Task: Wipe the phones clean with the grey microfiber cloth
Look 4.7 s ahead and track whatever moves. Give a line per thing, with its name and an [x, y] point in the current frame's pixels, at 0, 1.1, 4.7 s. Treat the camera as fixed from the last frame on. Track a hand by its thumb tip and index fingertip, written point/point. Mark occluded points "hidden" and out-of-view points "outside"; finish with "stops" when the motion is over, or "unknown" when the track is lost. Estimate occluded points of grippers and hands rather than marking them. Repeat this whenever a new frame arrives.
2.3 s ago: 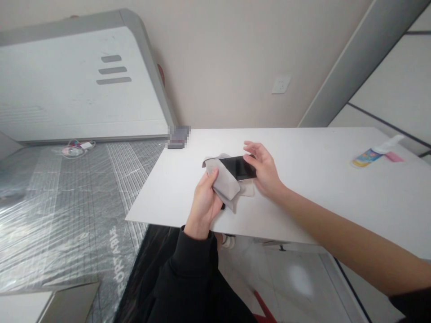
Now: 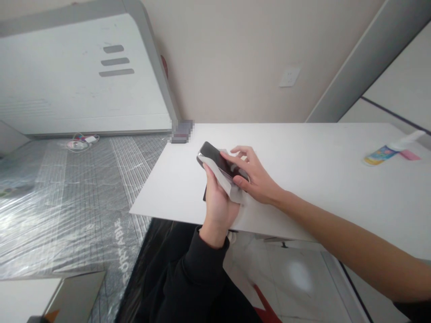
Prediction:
grey microfiber cloth: [221, 179] [216, 179] [209, 179]
left hand: [206, 162]/[227, 147] [201, 168]/[214, 151] [200, 165]/[211, 147]
right hand: [232, 182]/[220, 152] [225, 199]/[212, 165] [230, 186]/[218, 155]

